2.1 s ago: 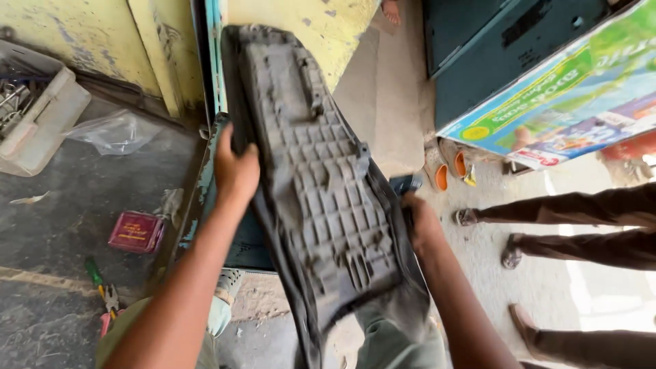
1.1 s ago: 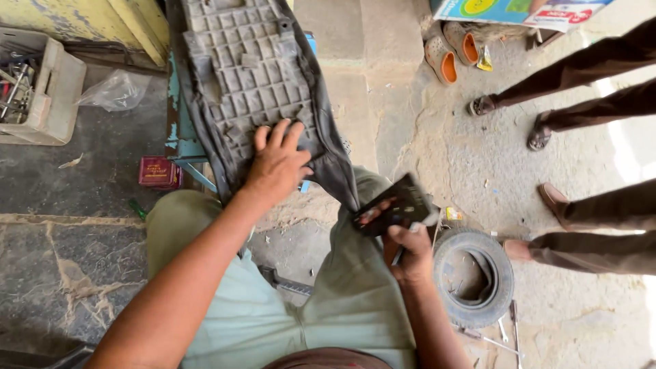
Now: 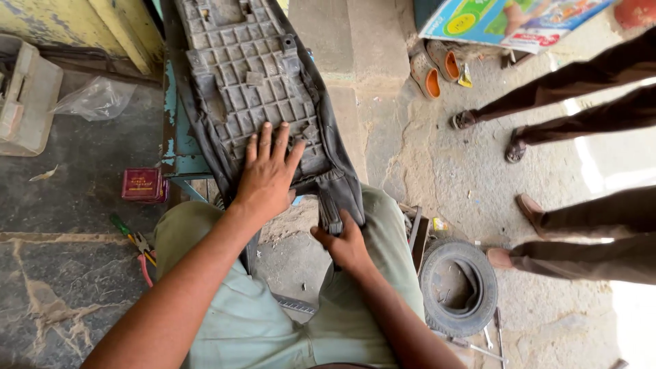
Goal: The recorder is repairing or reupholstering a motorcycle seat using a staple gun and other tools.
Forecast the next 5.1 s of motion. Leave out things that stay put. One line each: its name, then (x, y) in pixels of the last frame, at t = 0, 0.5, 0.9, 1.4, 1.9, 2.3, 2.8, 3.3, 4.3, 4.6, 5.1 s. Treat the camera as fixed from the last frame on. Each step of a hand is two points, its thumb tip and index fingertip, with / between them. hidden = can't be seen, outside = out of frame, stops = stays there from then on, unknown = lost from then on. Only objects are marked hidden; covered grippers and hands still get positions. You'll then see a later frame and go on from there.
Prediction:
black staple gun: (330, 213) (309, 221) (312, 218) (305, 229) (303, 217) (302, 221) (297, 212) (299, 207) (350, 216) (343, 203) (342, 208)
left hand: (293, 195)/(300, 140) (276, 192)/(279, 168) (284, 204)/(276, 189) (273, 191)/(264, 190) (274, 201)/(268, 185) (276, 193)/(271, 193) (272, 201)/(268, 191) (270, 198)/(268, 189) (331, 196)/(359, 157) (328, 178)/(357, 158) (334, 174)/(357, 161)
right hand: (314, 229)/(332, 213) (299, 240)/(313, 230) (302, 237)/(310, 234) (297, 248)/(309, 239) (290, 233)/(302, 223) (292, 239)/(302, 228) (285, 221)/(293, 213) (287, 213)/(294, 210) (332, 231)/(358, 228) (325, 213)/(353, 215) (342, 224)/(355, 218)

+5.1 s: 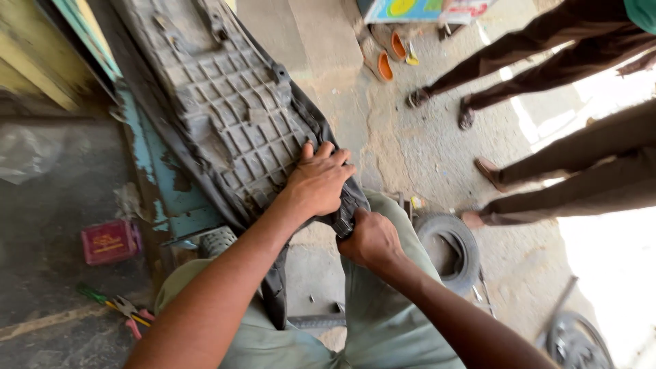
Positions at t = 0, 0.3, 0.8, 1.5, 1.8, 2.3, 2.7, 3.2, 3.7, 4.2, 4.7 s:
black motorcycle seat with grey ribbed base: (234, 111) (262, 109) (293, 112) (279, 111) (301, 116) (274, 109) (273, 114) (265, 113) (248, 114) (263, 133) (281, 134)
black staple gun: (342, 220) (376, 244) (346, 282) (339, 286) (343, 289) (335, 290) (327, 267) (315, 260) (333, 258) (336, 291) (340, 287)
left hand: (330, 189)/(350, 171) (308, 160)/(315, 139) (302, 236)/(295, 201) (296, 243)/(290, 241) (294, 233)/(280, 213) (291, 243)/(243, 226) (287, 239)/(243, 222) (272, 244)/(242, 224) (273, 239)/(242, 223) (247, 243)/(224, 223) (275, 237)/(227, 204)
right hand: (346, 236)/(357, 228) (367, 262)/(366, 244) (344, 288)/(336, 280) (345, 305)/(338, 291) (350, 308)/(341, 297) (339, 307)/(330, 296) (323, 268)/(319, 265) (303, 270)/(301, 258) (330, 253)/(323, 252) (340, 282)/(330, 280) (336, 284)/(330, 282)

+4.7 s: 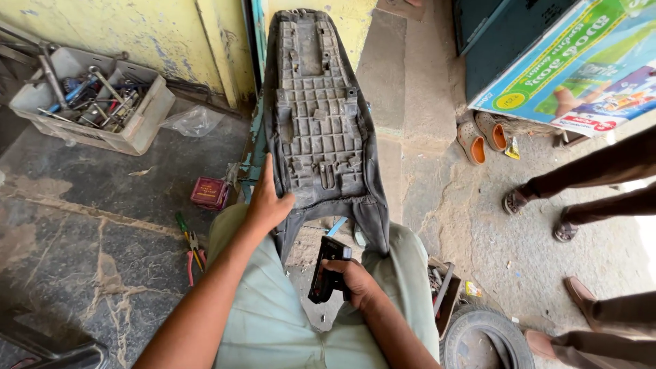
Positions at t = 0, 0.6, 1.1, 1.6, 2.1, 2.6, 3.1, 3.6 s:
black motorcycle seat with grey ribbed base: (318, 119) (306, 104) (305, 104) (305, 111) (301, 113) (306, 110) (302, 106) (312, 118)
black staple gun: (329, 270) (362, 254) (392, 151) (384, 147) (365, 142) (366, 142) (440, 138) (436, 212)
left hand: (288, 193)/(264, 154) (350, 173)/(362, 164) (343, 150)/(358, 138) (343, 147)/(349, 149) (340, 151)/(337, 152) (340, 155)/(334, 157) (349, 158)/(366, 133) (300, 108)/(297, 88)
right hand: (325, 263)/(322, 263) (359, 264)/(353, 258) (387, 164)/(398, 155) (382, 160)/(392, 151) (373, 152)/(379, 142) (368, 149)/(385, 139) (440, 160)/(439, 142) (445, 217)/(432, 208)

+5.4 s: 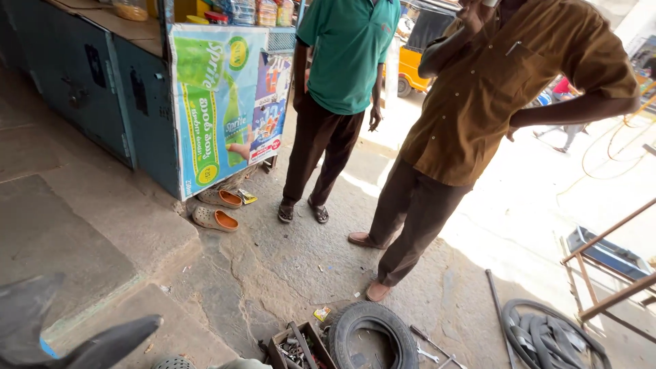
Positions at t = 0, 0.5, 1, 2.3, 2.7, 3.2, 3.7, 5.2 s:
black motorcycle seat with grey ribbed base: hidden hidden (23, 339) outside outside outside outside outside

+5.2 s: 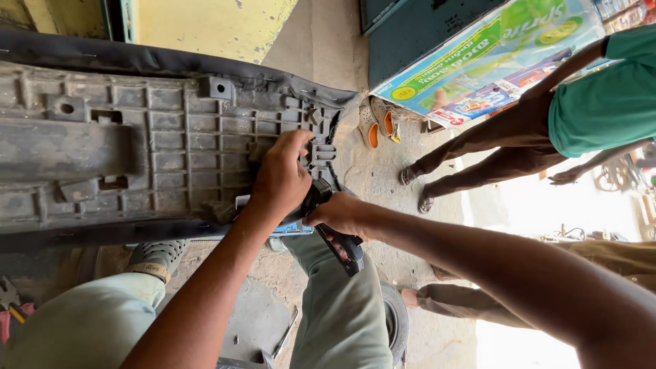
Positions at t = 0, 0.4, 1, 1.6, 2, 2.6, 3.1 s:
black motorcycle seat with grey ribbed base: (179, 149) (165, 154) (185, 179) (211, 172) (177, 202) (156, 180) (161, 163)
black staple gun: (336, 234) (332, 244) (331, 332) (337, 338) (331, 346) (310, 338) (297, 284)
left hand: (295, 162)/(309, 134) (292, 162)/(304, 139) (304, 172)/(311, 166) (294, 228)/(310, 204) (287, 244)/(305, 212) (284, 239)/(299, 214) (259, 207)/(264, 195)
right hand: (306, 222)/(315, 229) (339, 224)/(328, 236) (325, 314)/(317, 313) (325, 317)/(319, 318) (324, 319)/(319, 322) (313, 326)/(305, 320) (295, 304)/(307, 270)

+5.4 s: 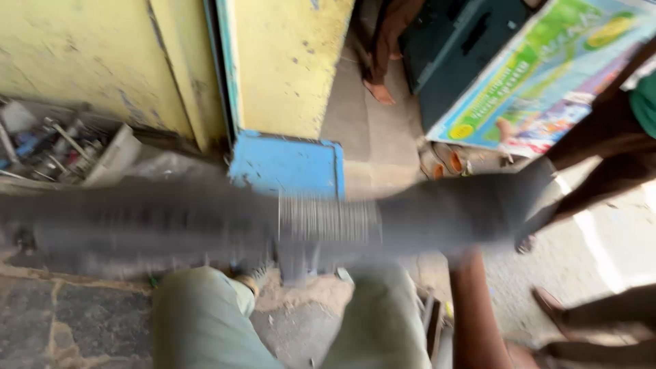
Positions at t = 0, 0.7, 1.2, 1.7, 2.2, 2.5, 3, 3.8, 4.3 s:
black motorcycle seat with grey ribbed base: (272, 220) (231, 295) (237, 283) (254, 261) (252, 261) (254, 263) (258, 269) (272, 274) (262, 267)
right hand: (461, 196)/(448, 194) (451, 241)/(440, 238) (368, 309)/(387, 267) (377, 311)/(418, 281) (389, 269)/(418, 301) (392, 259)/(407, 292) (449, 213)/(428, 240) (449, 231)/(449, 231) (441, 235)/(443, 241)

